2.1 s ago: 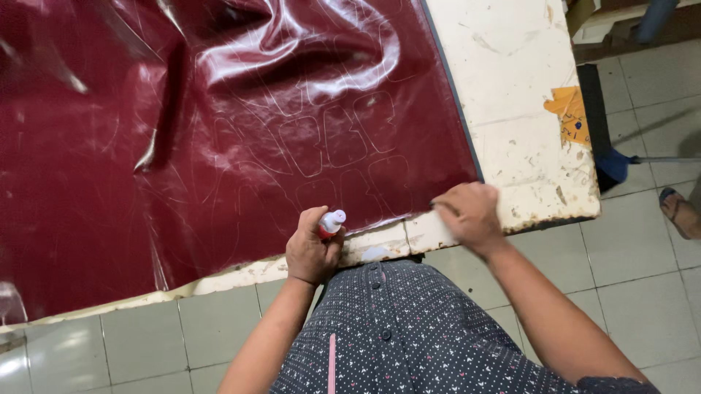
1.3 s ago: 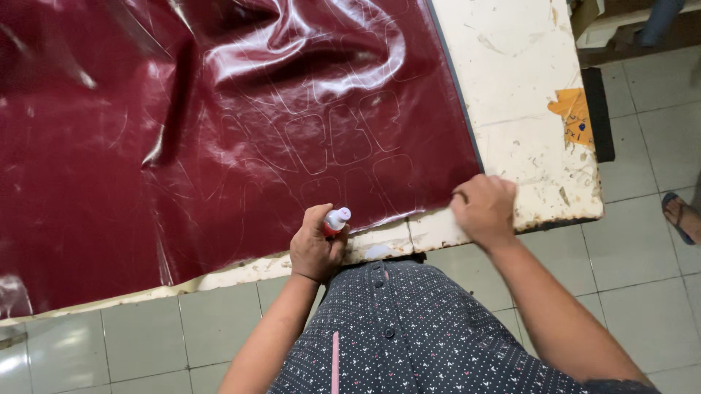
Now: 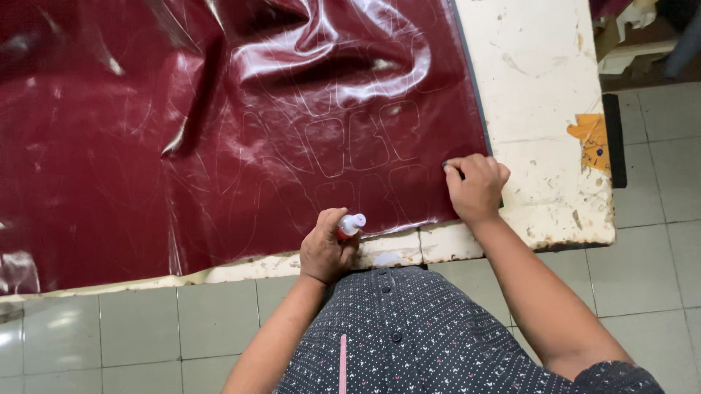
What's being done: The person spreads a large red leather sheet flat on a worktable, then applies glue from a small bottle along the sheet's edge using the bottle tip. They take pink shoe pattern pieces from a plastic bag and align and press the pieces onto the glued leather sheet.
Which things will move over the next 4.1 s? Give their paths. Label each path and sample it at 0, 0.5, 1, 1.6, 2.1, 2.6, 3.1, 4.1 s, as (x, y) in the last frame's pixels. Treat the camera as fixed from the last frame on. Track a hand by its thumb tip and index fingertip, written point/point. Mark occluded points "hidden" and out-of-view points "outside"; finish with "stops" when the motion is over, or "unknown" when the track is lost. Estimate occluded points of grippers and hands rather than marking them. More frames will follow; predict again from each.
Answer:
small white bottle with red label: (349, 227) (352, 227) (352, 227) (359, 220) (345, 219) (326, 222) (295, 220) (299, 225)
small green cloth wad: (446, 164) (428, 169) (411, 173) (388, 209) (375, 215) (355, 218) (422, 162) (394, 184)
left hand: (357, 233)/(344, 210) (358, 235)/(346, 209) (359, 234)/(346, 208) (357, 237)/(356, 203) (335, 230)/(351, 207) (314, 229)/(336, 211) (309, 227)/(293, 205) (311, 232)/(294, 211)
right hand: (435, 170)/(435, 191) (427, 165)/(431, 176) (417, 170)/(418, 171) (393, 212)/(390, 205) (380, 219)/(372, 213) (362, 225)/(353, 218) (415, 163)/(418, 164) (396, 187)/(395, 189)

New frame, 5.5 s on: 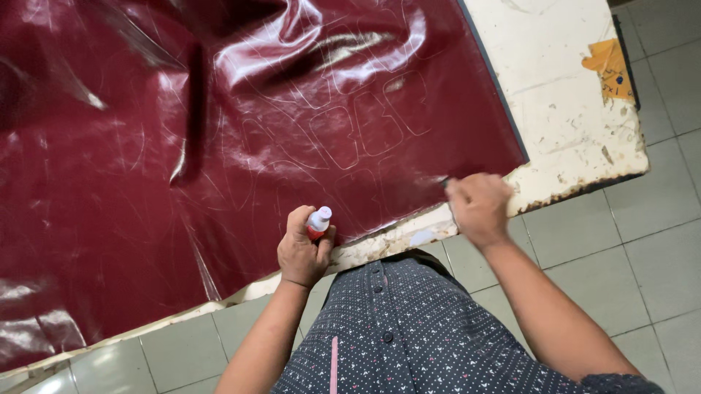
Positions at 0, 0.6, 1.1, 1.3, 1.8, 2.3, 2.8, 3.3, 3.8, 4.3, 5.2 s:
small white bottle with red label: (318, 223) (318, 225) (319, 225) (318, 226) (320, 227) (324, 227) (327, 225) (327, 224) (329, 213) (340, 216) (318, 226)
small green cloth wad: (447, 183) (433, 195) (473, 165) (456, 169) (444, 162) (386, 192) (396, 154) (379, 160) (434, 149) (365, 203) (436, 191)
left hand: (331, 227)/(311, 209) (332, 230)/(312, 210) (332, 229)/(312, 210) (332, 230)/(312, 211) (333, 230)/(313, 211) (336, 230)/(315, 210) (339, 230)/(319, 210) (340, 228)/(319, 208) (339, 224)/(325, 199) (339, 228)/(336, 200) (325, 238)/(315, 212)
right hand: (443, 194)/(448, 207) (443, 198)/(442, 194) (472, 167)/(471, 177) (463, 167)/(466, 188) (437, 179)/(437, 185) (397, 173)/(408, 190) (390, 162)/(392, 162) (387, 159)/(392, 170) (436, 148)/(438, 155) (372, 210)/(364, 200) (433, 201)/(434, 195)

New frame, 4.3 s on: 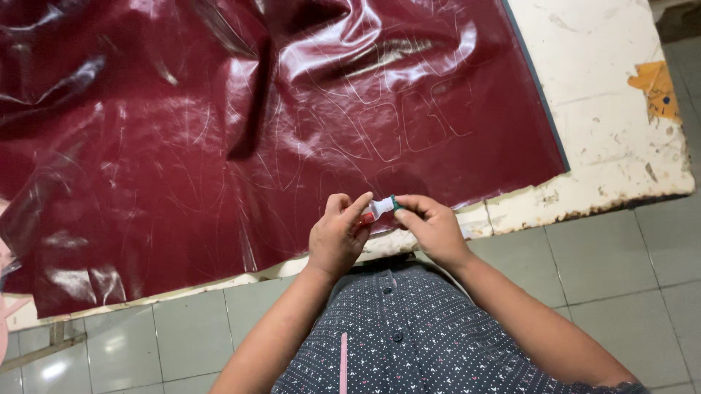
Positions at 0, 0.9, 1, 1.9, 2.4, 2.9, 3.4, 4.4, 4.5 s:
small white bottle with red label: (371, 212) (347, 221) (349, 221) (349, 222) (351, 222) (349, 221) (349, 221) (353, 217) (357, 217)
small green cloth wad: (395, 204) (467, 200) (454, 213) (422, 213) (418, 205) (445, 171) (455, 204) (442, 173) (395, 203)
left hand: (368, 224)/(370, 196) (353, 233)/(346, 207) (354, 234)/(347, 209) (355, 235)/(349, 208) (356, 235)/(350, 208) (355, 234)/(349, 207) (355, 235)/(349, 208) (358, 232)/(354, 202) (355, 234)/(355, 202)
right hand: (402, 211)/(395, 202) (463, 209)/(465, 204) (454, 217)/(455, 216) (427, 218)/(427, 225) (439, 192)/(437, 217) (442, 178)/(443, 197) (463, 204)/(468, 217) (449, 179)/(448, 176) (408, 206)/(407, 202)

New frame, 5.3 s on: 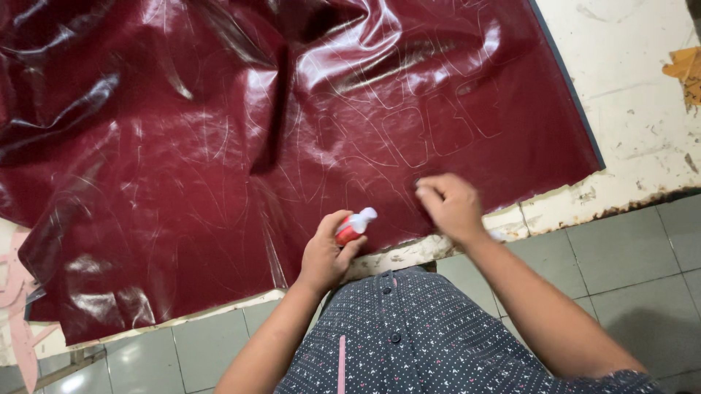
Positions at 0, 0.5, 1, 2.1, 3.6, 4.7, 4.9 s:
small green cloth wad: (418, 184) (441, 157) (406, 192) (434, 230) (481, 199) (468, 177) (456, 202)
right hand: (424, 189)/(424, 182) (433, 158)/(434, 160) (414, 183)/(415, 182) (438, 233)/(435, 230) (478, 207)/(481, 207) (469, 180)/(474, 196) (467, 203)/(471, 216)

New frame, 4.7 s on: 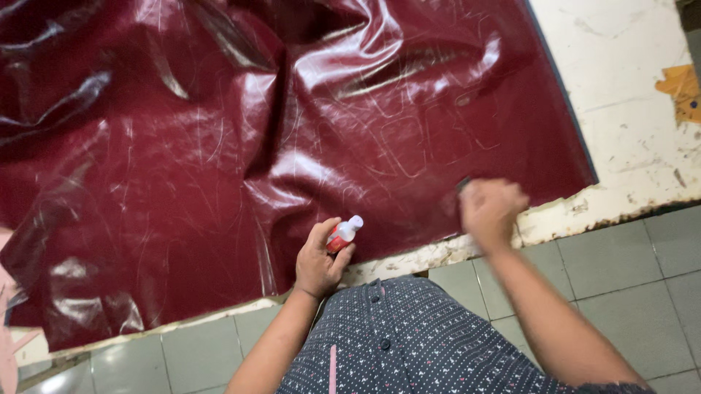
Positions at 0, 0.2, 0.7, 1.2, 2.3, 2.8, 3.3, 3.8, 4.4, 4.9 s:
small green cloth wad: (463, 184) (451, 209) (496, 137) (469, 157) (474, 140) (489, 120) (392, 187) (444, 147) (434, 169) (472, 146)
right hand: (464, 187)/(469, 203) (461, 210)/(465, 223) (493, 135)/(495, 146) (486, 145)/(487, 150) (471, 146)/(476, 157) (488, 124)/(489, 132) (415, 178)/(418, 188) (436, 163)/(438, 178) (444, 166)/(449, 170) (483, 136)/(493, 141)

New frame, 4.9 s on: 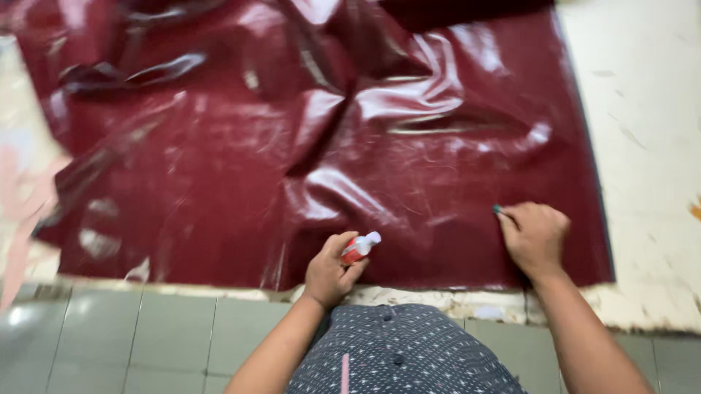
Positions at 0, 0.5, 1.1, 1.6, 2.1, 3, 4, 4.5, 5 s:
small white bottle with red label: (359, 247) (321, 259) (248, 203) (243, 194) stops
small green cloth wad: (497, 209) (447, 212) (331, 228) (261, 158) stops
thin gold marking pen: hidden hidden hidden hidden (272, 250) (300, 198) (296, 205) (295, 204) hidden
clear plastic bag with pink pattern pieces: (20, 148) (20, 148) (20, 148) (20, 148) (20, 148) (20, 148) (84, 145) outside (222, 178)
left hand: (364, 260)/(354, 234) (345, 252)/(320, 234) (296, 196)/(276, 178) (272, 224)/(281, 208) (217, 261)/(232, 238) (91, 206)/(81, 197) (61, 159)/(61, 160) outside (102, 87)/(93, 69)
right hand: (508, 205)/(518, 213) (457, 203)/(456, 196) (360, 218)/(355, 214) (307, 255)/(307, 245) (287, 270)/(277, 263) (294, 208)/(303, 205) (290, 216)/(298, 211) (289, 215)/(291, 211) (301, 235)/(297, 229)

